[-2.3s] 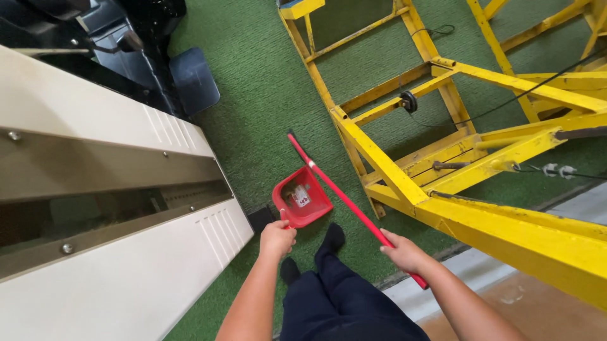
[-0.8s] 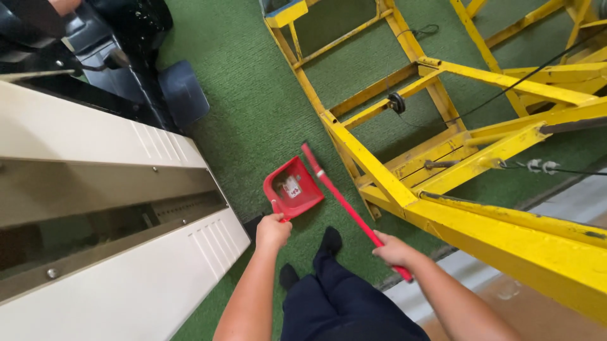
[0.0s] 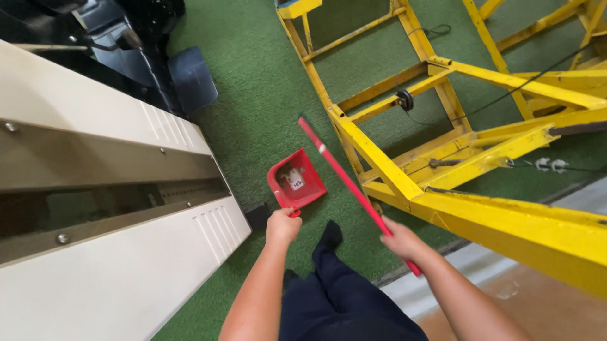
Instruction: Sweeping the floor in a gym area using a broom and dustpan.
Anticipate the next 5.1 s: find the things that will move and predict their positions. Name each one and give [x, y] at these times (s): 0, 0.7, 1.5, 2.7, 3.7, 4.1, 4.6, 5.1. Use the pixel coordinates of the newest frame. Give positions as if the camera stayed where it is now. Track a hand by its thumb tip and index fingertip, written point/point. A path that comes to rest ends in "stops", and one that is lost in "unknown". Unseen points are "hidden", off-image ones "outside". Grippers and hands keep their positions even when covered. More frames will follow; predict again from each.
red long-handled dustpan: [297, 182] [287, 210] [284, 240] [285, 262] [245, 324] outside outside outside
red broom with black bristles: [353, 188] [354, 205] [338, 179] [349, 237] [325, 253] [324, 237] [264, 314] outside
left hand: [298, 221]/[293, 211] [284, 247]/[284, 238] [282, 306]/[276, 290] [305, 301]/[295, 289] outside outside outside outside
right hand: [380, 239]/[380, 214] [374, 254]/[376, 229] [377, 221]/[374, 199] [393, 254]/[377, 240] [381, 262]/[364, 242] [364, 251]/[361, 248] [307, 318]/[294, 297] outside

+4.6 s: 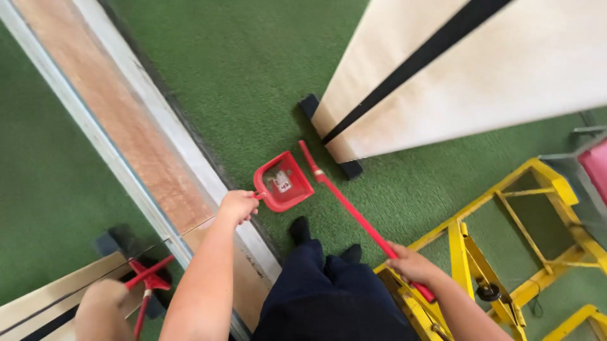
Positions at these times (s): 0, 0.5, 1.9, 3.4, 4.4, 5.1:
red long-handled dustpan: [283, 183] [250, 173] [199, 106] [148, 15] outside outside
red broom with black bristles: [358, 216] [311, 189] [274, 58] outside outside outside
left hand: [256, 202]/[258, 197] [227, 193]/[223, 187] [212, 127]/[213, 130] [154, 47]/[152, 47] [145, 3]/[145, 10] [139, 17]/[142, 21]
right hand: [386, 263]/[383, 242] [347, 224]/[342, 208] [296, 95]/[299, 81] outside outside outside

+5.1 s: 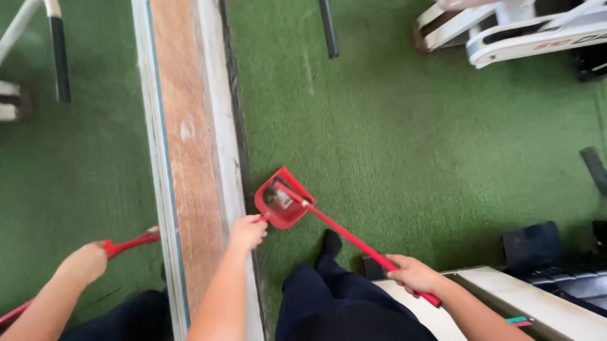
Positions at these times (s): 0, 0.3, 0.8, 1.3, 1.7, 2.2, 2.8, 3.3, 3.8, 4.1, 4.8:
red long-handled dustpan: [283, 200] [291, 169] [291, 95] [283, 74] [285, 72] [287, 73] [328, 24] [334, 13] [334, 10] [332, 23] outside
red broom with black bristles: [349, 238] [394, 187] [447, 162] [329, 148] [394, 123] [345, 125] [468, 90] [366, 83] [409, 69] [371, 73] [453, 81]
left hand: [264, 224]/[265, 218] [249, 197]/[247, 191] [275, 127]/[273, 121] [284, 93]/[281, 91] [278, 90]/[275, 88] [266, 93]/[268, 92] [313, 49]/[311, 48] [335, 28]/[330, 29] [333, 28]/[329, 30] [321, 39]/[320, 45] [254, 10]/[255, 13]
right hand: [390, 275]/[385, 253] [420, 246]/[421, 228] [438, 185]/[439, 188] [340, 190]/[349, 172] [387, 154]/[398, 147] [365, 160]/[370, 153] [461, 110]/[461, 116] [378, 113]/[384, 97] [406, 96]/[411, 93] [398, 95]/[396, 95] [458, 97]/[462, 108]

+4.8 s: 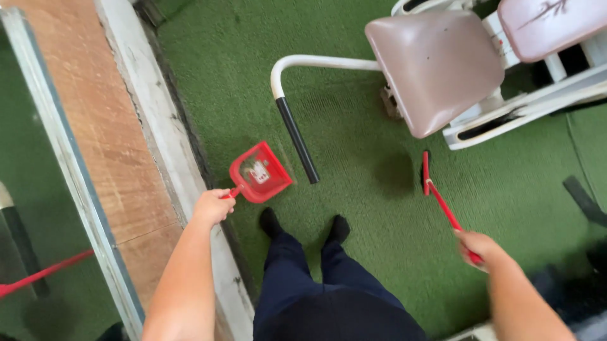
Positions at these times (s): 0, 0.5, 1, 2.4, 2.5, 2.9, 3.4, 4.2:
red long-handled dustpan: [259, 173] [239, 166] [227, 164] [167, 99] [167, 99] [161, 98] [165, 99] [149, 37]
red broom with black bristles: [446, 209] [301, 215] [280, 195] [240, 79] [234, 108] [234, 53] [221, 107] outside
left hand: [232, 201]/[234, 194] [212, 194]/[215, 188] [215, 193]/[215, 184] [167, 128]/[168, 128] [166, 129]/[166, 131] [166, 131]/[165, 132] [171, 130]/[170, 131] [140, 70]/[142, 73]
right hand: [455, 229]/[460, 243] [310, 253]/[317, 235] [284, 226]/[293, 213] [254, 113]/[259, 104] [258, 136]/[260, 120] [269, 68]/[270, 61] [251, 121]/[250, 116] outside

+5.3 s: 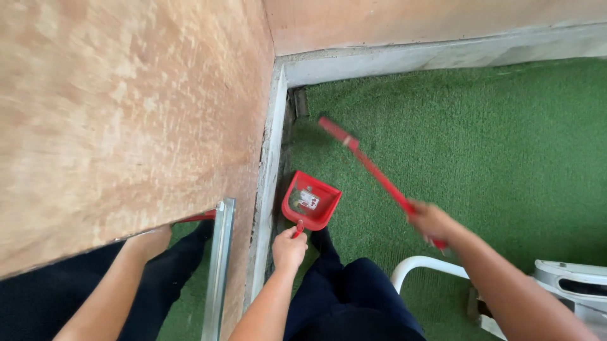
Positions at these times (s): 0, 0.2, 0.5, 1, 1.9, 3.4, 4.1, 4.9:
red long-handled dustpan: [310, 202] [310, 201] [310, 204] [325, 184] [354, 108] [460, 85] [521, 70] [525, 66]
red broom with black bristles: [379, 177] [372, 150] [339, 221] [469, 172] [390, 155] [550, 198] [471, 147] [487, 115]
left hand: [303, 234]/[301, 228] [301, 235]/[299, 230] [293, 235]/[289, 228] [299, 211]/[295, 205] [347, 129]/[338, 125] [414, 87]/[410, 83] [496, 70]/[494, 69] [504, 60]/[497, 62]
right hand: [408, 218]/[410, 199] [377, 187]/[380, 169] [372, 260]/[360, 238] [492, 237]/[498, 212] [417, 196]/[414, 182] [534, 236]/[541, 234] [454, 185]/[470, 182] [473, 143]/[476, 143]

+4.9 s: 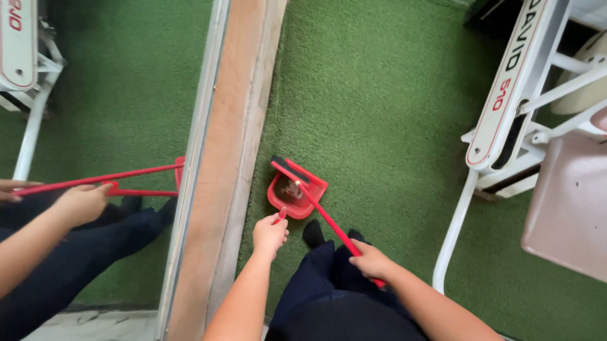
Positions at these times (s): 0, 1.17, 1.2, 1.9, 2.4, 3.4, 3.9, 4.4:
red long-handled dustpan: [295, 192] [339, 119] [341, 117] [442, 96] [464, 162] outside outside outside
red broom with black bristles: [328, 220] [379, 146] [381, 140] [469, 180] [355, 268] outside outside outside
left hand: [285, 221]/[283, 215] [324, 130]/[324, 131] [323, 128]/[323, 129] [397, 86]/[400, 84] [425, 118]/[427, 119] outside outside outside
right hand: [353, 260]/[352, 238] [404, 178]/[399, 164] [407, 177]/[402, 162] [452, 207]/[451, 208] [330, 278]/[333, 279] outside outside outside

